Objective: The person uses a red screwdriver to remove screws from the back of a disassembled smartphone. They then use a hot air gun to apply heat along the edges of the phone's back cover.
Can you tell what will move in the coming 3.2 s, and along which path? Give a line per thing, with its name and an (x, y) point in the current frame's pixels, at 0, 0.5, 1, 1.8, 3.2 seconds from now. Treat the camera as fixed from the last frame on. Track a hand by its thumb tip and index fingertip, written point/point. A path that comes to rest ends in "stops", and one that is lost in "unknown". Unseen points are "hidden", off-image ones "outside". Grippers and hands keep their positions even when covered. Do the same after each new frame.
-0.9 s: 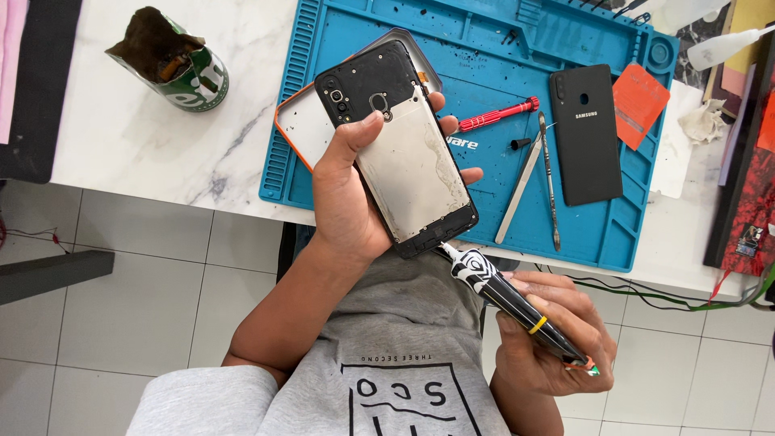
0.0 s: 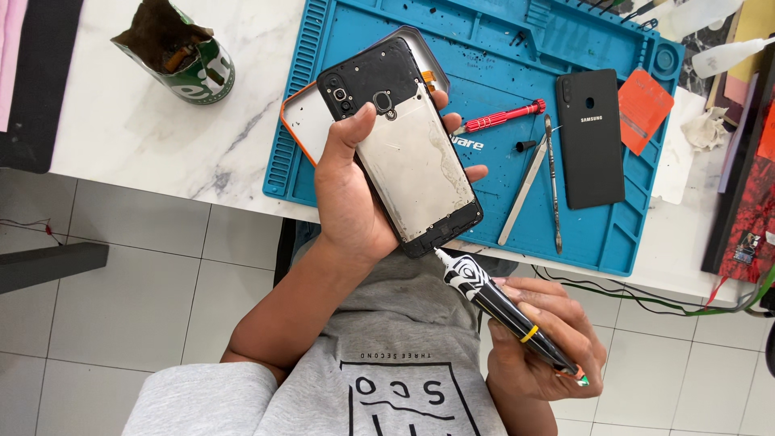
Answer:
black smartphone with exposed back: (400, 147) (381, 144) (358, 148) (371, 162) (431, 196)
black and white glue tube: (509, 314) (500, 318) (491, 325) (474, 316) (481, 279)
left hand: (368, 110)/(428, 85) (295, 116)/(381, 65) (269, 151)/(356, 80) (293, 191)/(364, 103) (373, 212)/(443, 153)
right hand: (492, 319)/(543, 320) (480, 321)/(534, 325) (481, 330)/(514, 322) (463, 320)/(499, 313) (459, 284)/(521, 283)

